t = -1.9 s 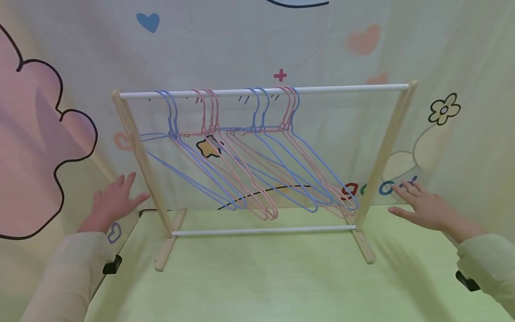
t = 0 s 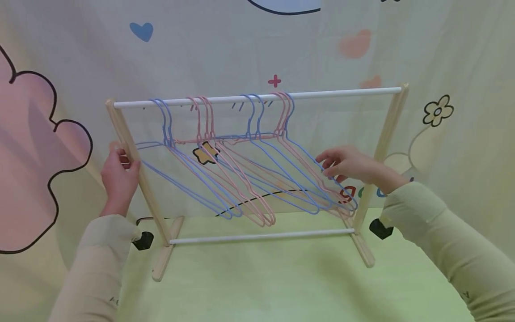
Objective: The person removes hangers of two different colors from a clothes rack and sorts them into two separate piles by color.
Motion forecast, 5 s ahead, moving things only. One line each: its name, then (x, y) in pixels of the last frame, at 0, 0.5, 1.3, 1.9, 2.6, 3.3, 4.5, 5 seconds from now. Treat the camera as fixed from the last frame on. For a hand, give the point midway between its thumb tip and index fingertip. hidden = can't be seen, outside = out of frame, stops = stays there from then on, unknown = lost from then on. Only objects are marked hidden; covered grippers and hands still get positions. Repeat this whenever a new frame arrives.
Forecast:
blue wire hanger: (293, 161) (295, 149) (362, 166) (374, 210) (371, 255) (358, 284) (356, 289) (356, 289)
right hand: (318, 168) (326, 164) (392, 177) (403, 216) (402, 255) (396, 273) (379, 248) (350, 190)

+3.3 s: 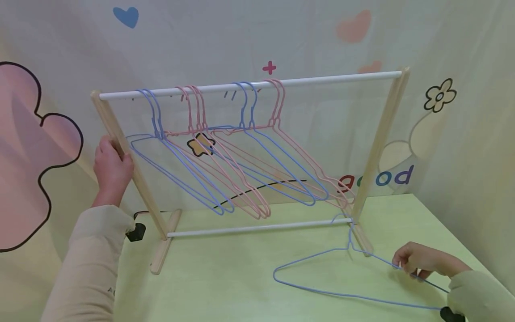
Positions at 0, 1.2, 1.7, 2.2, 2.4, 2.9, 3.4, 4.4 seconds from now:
pink notched hanger: (284, 154) (284, 154) (284, 154) (284, 154) (284, 154) (285, 154) (314, 138) (373, 151)
right hand: (394, 263) (377, 238) (348, 181) (320, 159) (310, 158) (308, 159) (339, 148) (396, 157)

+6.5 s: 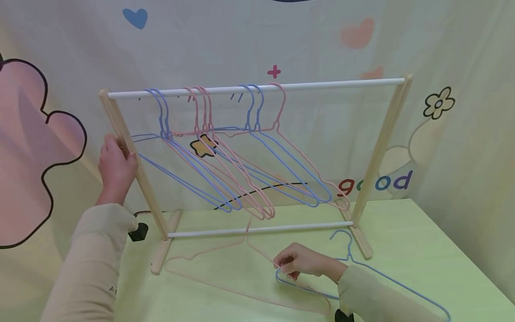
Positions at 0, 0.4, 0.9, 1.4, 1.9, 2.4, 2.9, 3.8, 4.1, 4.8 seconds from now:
pink notched hanger: (248, 269) (224, 283) (211, 290) (204, 297) stops
pink notched hanger: (282, 157) (282, 157) (282, 157) (282, 157) (282, 157) (282, 157) (282, 157) (282, 157) (280, 159) (307, 141)
right hand: (282, 263) (260, 275) (247, 281) (237, 283) (238, 275) (247, 275) (279, 238) (304, 155) (302, 159) (329, 149)

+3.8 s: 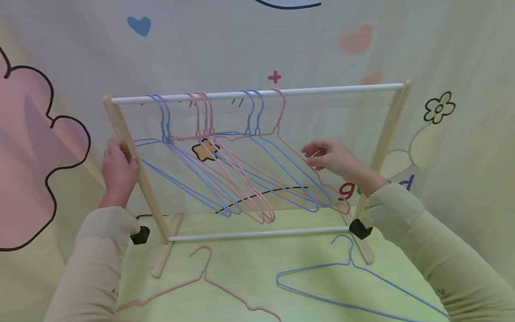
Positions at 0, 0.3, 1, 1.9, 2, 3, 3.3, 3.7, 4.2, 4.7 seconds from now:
pink notched hanger: (282, 162) (280, 163) (306, 145) (345, 195) (344, 199) (293, 240) (275, 258) (252, 274) (216, 288) (199, 296)
right hand: (303, 159) (302, 163) (328, 153) (368, 197) (366, 201) (316, 243) (302, 256) (281, 271) (254, 283) (237, 283)

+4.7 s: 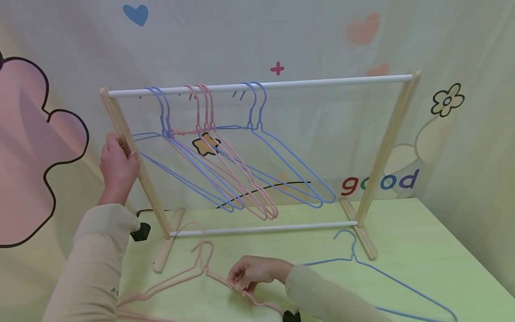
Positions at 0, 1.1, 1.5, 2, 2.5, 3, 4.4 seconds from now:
blue wire hanger: (270, 153) (270, 153) (270, 153) (270, 153) (270, 153) (270, 153) (293, 131)
right hand: (239, 279) (239, 279) (246, 271) (259, 258) (280, 212) (288, 149) (323, 138)

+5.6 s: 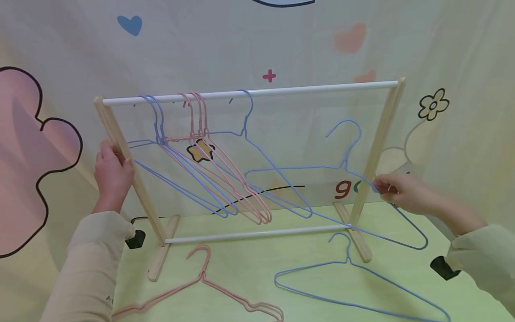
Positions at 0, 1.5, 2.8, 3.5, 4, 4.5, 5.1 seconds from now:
blue wire hanger: (344, 195) (356, 266) (349, 280) stops
right hand: (375, 194) (389, 256) (373, 265) (359, 244) (316, 202) (285, 173) (289, 171)

